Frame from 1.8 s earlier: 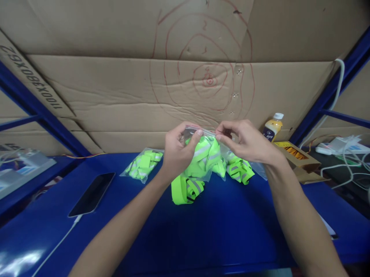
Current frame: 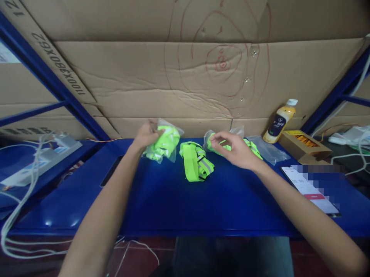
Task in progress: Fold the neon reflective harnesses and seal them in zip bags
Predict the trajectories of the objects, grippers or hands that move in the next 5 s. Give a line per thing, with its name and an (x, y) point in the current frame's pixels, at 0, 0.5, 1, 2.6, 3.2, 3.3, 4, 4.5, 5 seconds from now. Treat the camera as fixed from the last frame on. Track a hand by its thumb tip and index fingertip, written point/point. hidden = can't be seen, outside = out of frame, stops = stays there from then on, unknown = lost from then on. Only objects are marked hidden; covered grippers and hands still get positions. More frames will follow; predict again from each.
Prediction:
zip bag with folded neon harness: (179, 140) (171, 144) (175, 142) (179, 132) stops
neon reflective harness with black buckle: (195, 161) (195, 160) (210, 161) (210, 161) (205, 162) (206, 160) (232, 101) (213, 94) (228, 126)
empty clear zip bag: (237, 132) (237, 132) (241, 130) (221, 109) (186, 129) (190, 133) (198, 145) stops
right hand: (211, 144)/(210, 143) (194, 188)/(193, 171) (220, 145)/(224, 141) (233, 97)/(238, 108) (201, 169)/(204, 160) (208, 162)/(205, 157) (233, 93)/(229, 98) (236, 113)/(237, 102) (222, 112)/(233, 105)

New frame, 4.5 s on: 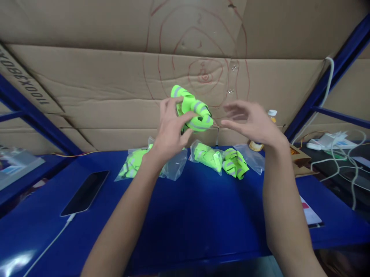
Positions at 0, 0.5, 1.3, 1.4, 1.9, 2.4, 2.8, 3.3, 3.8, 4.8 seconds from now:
neon reflective harness with black buckle: (192, 110) (209, 143) (199, 150) (202, 149) (214, 136) (207, 148) (214, 135) (211, 139) (219, 129) (219, 137)
left hand: (197, 128)/(199, 120) (203, 131)/(202, 127) (198, 138)/(208, 130) (194, 133)/(204, 124) (217, 134)/(214, 111) (198, 118)/(203, 116) (210, 124)/(208, 108) (209, 127)/(203, 113) (191, 128)/(197, 117) (205, 130)/(211, 119)
right hand: (218, 127)/(220, 115) (205, 126)/(216, 118) (206, 130)/(210, 118) (209, 127)/(213, 122) (212, 109)/(220, 110) (230, 93)/(227, 114) (230, 88)/(227, 115) (205, 114)/(214, 100) (242, 121)/(250, 126) (237, 107)/(232, 91)

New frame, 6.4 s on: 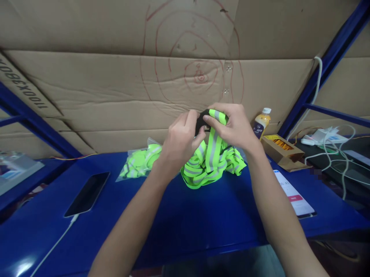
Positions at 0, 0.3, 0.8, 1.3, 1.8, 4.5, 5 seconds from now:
neon reflective harness with black buckle: (207, 152) (202, 150) (202, 149) (208, 149) (208, 150) (190, 153) (190, 159)
left hand: (201, 129)/(199, 123) (199, 121)/(198, 128) (201, 127)/(198, 121) (208, 135)/(210, 125) (202, 136)/(207, 129) unknown
right hand: (203, 118)/(206, 122) (203, 121)/(199, 120) (207, 121)/(198, 121) (203, 127)/(209, 119) (200, 124)/(208, 122) (261, 96)/(267, 90) unknown

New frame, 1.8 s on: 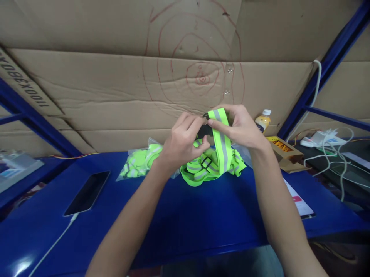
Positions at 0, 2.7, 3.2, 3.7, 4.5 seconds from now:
neon reflective harness with black buckle: (209, 150) (191, 153) (191, 159) (192, 166) (199, 159)
right hand: (202, 124)/(209, 123) (262, 98)/(268, 92) unknown

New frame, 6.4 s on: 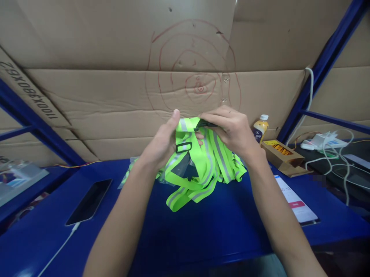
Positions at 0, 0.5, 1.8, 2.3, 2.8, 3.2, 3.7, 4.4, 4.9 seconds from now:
neon reflective harness with black buckle: (198, 159) (193, 160) (200, 147) (198, 149) (196, 148) (190, 142) (199, 145) (192, 136) (194, 143)
left hand: (188, 112)/(198, 128) (199, 138)/(197, 126) (200, 137)/(198, 125) (195, 128)/(201, 120) (202, 141)/(199, 130) (183, 119)/(192, 121) (199, 153)/(200, 129) (183, 116)/(194, 120) (197, 151)/(196, 131)
right hand: (209, 124)/(196, 120) (202, 144)/(202, 134) (203, 134)/(205, 131) (204, 138)/(192, 121) (206, 143)/(205, 131) (206, 129)/(193, 124) (208, 148)/(202, 131) (209, 130)/(195, 123) (202, 153)/(191, 131)

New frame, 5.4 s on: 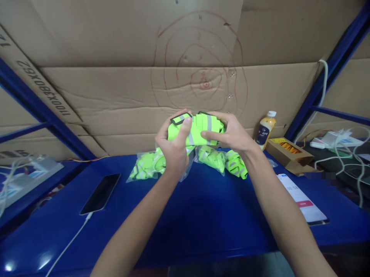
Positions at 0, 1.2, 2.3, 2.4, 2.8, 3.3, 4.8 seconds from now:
neon reflective harness with black buckle: (197, 129) (186, 127) (194, 135) (196, 132) (224, 117) (221, 117) (222, 125)
empty clear zip bag: (187, 165) (187, 165) (187, 165) (187, 165) (184, 166) (185, 164) (203, 145)
left hand: (196, 113)/(197, 109) (183, 114)/(179, 103) (189, 126)/(192, 119) (180, 122)/(190, 112) (192, 154)/(179, 152) (192, 164)/(182, 145) (213, 143)/(210, 124)
right hand: (200, 138)/(200, 124) (199, 108)/(195, 113) (189, 125)/(192, 123) (194, 120)/(197, 118) (223, 103)/(224, 104) (221, 104)/(222, 105) (210, 125)/(220, 116)

